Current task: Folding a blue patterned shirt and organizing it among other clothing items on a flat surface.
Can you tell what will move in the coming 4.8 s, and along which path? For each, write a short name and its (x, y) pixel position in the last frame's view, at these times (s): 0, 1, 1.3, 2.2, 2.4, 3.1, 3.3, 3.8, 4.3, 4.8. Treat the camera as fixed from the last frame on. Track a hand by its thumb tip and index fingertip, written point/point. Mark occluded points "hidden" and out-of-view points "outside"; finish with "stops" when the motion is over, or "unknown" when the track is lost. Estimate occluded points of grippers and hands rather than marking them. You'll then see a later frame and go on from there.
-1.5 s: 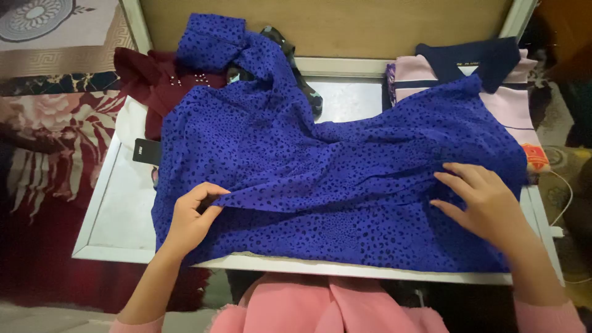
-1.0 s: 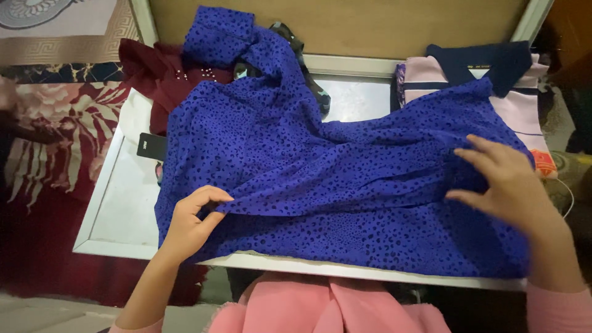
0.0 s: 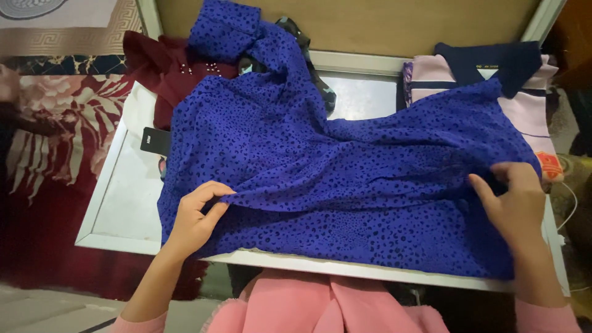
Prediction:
left hand: (226, 200)/(234, 197) (235, 229)/(240, 225) (237, 224)/(229, 224) (315, 222)/(323, 178) (315, 223)/(322, 179) (324, 230)/(328, 190) (307, 239)/(324, 195) (250, 236)/(251, 192) (295, 223)/(294, 184) (288, 223)/(289, 186)
right hand: (474, 178)/(496, 169) (510, 202)/(517, 188) (513, 199)/(518, 185) (385, 227)/(378, 194) (449, 231)/(456, 198) (327, 230)/(320, 183) (331, 228)/(324, 185) (333, 228)/(324, 187) (343, 242)/(329, 208) (431, 234)/(440, 198)

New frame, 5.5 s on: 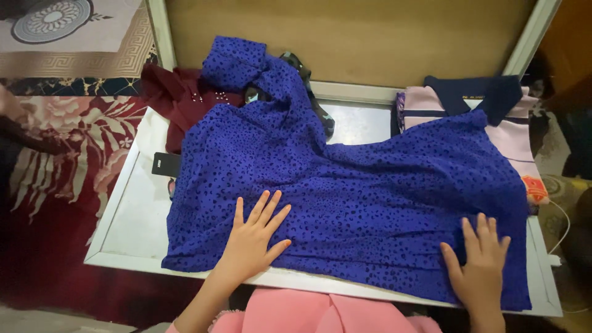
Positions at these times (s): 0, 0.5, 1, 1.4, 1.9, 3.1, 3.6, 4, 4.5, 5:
left hand: (289, 242)/(290, 207) (290, 243)/(289, 207) (290, 243)/(290, 208) (290, 243)/(290, 208) (279, 253)/(287, 215) (249, 95)/(244, 90) (243, 89)/(243, 83) (250, 97)/(245, 86) (251, 97)/(245, 84) (251, 98)/(240, 77)
right hand: (444, 248)/(464, 221) (444, 246)/(459, 220) (443, 248)/(458, 222) (449, 252)/(471, 221) (472, 275)/(477, 232) (452, 139)/(453, 118) stops

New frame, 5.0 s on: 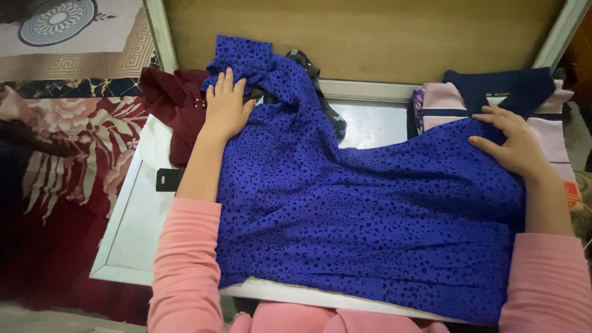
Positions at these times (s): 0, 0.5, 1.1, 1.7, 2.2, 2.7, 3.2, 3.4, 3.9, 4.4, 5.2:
left hand: (254, 101)/(243, 80) (242, 96)/(233, 67) (233, 80)/(232, 67) (227, 76)/(226, 67) (230, 74)/(229, 71) (229, 73)/(230, 73) (232, 75)/(230, 72) (232, 75)/(230, 71) (233, 75)/(231, 70) (232, 75)/(230, 72) (108, 34)/(85, 22)
right hand: (472, 141)/(472, 117) (471, 141)/(472, 118) (471, 141)/(472, 117) (471, 140)/(472, 116) (471, 140)/(472, 117) (471, 140)/(471, 116) (471, 140)/(471, 116) (471, 139)/(471, 116) (471, 138)/(471, 116) (470, 139)/(475, 113) (468, 129)/(477, 120)

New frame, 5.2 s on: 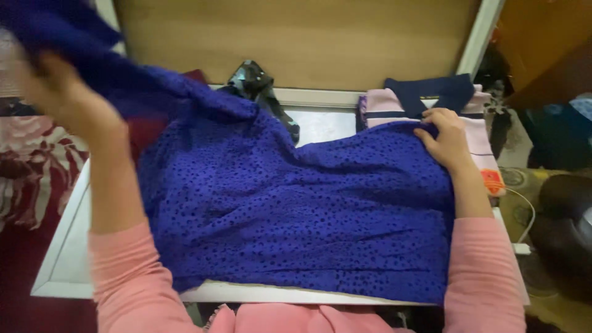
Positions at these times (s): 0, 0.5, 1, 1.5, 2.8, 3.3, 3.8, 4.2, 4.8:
blue shirt with black spots: (305, 211) (308, 210) (309, 233) (308, 230) (309, 245) (309, 245) (318, 239) (317, 183) (320, 155)
right hand: (416, 131)/(422, 123) (440, 117)/(444, 112) (501, 207)/(496, 188) (509, 178)/(505, 157) (478, 201)/(478, 199) (490, 199)/(493, 191) (510, 181)/(519, 168) (517, 127)/(518, 119) (481, 109)/(487, 104)

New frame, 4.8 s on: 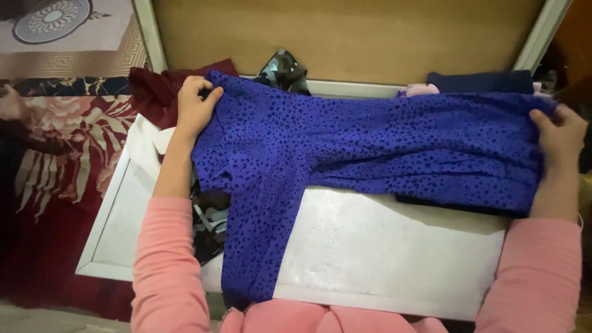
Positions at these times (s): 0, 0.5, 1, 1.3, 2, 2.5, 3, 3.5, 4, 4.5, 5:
blue shirt with black spots: (352, 146) (349, 133) (352, 132) (354, 133) (356, 126) (358, 125) (356, 130) (354, 134) (354, 137) (351, 207) (352, 211)
left hand: (219, 89)/(214, 90) (209, 68)/(206, 72) (215, 65)/(204, 51) (286, 116)/(286, 98) (287, 95)/(278, 67) (287, 95)/(277, 64) (251, 75)/(253, 57) (201, 183)/(212, 165) (211, 171)/(226, 154) (181, 265)/(205, 239) (237, 244)/(242, 209)
right hand: (531, 111)/(538, 107) (548, 73)/(557, 73) (532, 84)/(550, 76) (450, 112)/(456, 94) (406, 99)/(422, 62) (411, 109)/(414, 79) (485, 134)/(490, 100) (520, 206)/(512, 179) (544, 187)/(531, 173) (555, 267)/(546, 255) (506, 230)/(514, 197)

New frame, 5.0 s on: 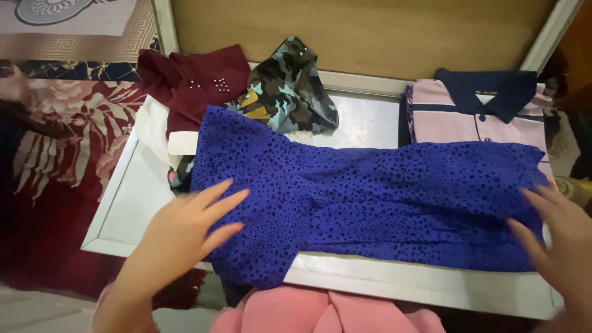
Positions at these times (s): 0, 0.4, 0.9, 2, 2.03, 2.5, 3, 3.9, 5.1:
left hand: (241, 230)/(247, 196) (290, 168)/(286, 140) (286, 170)/(283, 139) (284, 163)/(279, 136) (284, 163)/(279, 136) (284, 163)/(280, 136) (285, 163)/(279, 136) (284, 163)/(278, 137) (278, 162)/(280, 133)
right hand: (509, 225)/(518, 192) (398, 185)/(396, 155) (459, 169)/(469, 139) (541, 153)/(566, 134) (549, 150)/(579, 128) (506, 157)/(512, 135) (512, 158)/(517, 138) (545, 147)/(567, 131) (521, 156)/(533, 143)

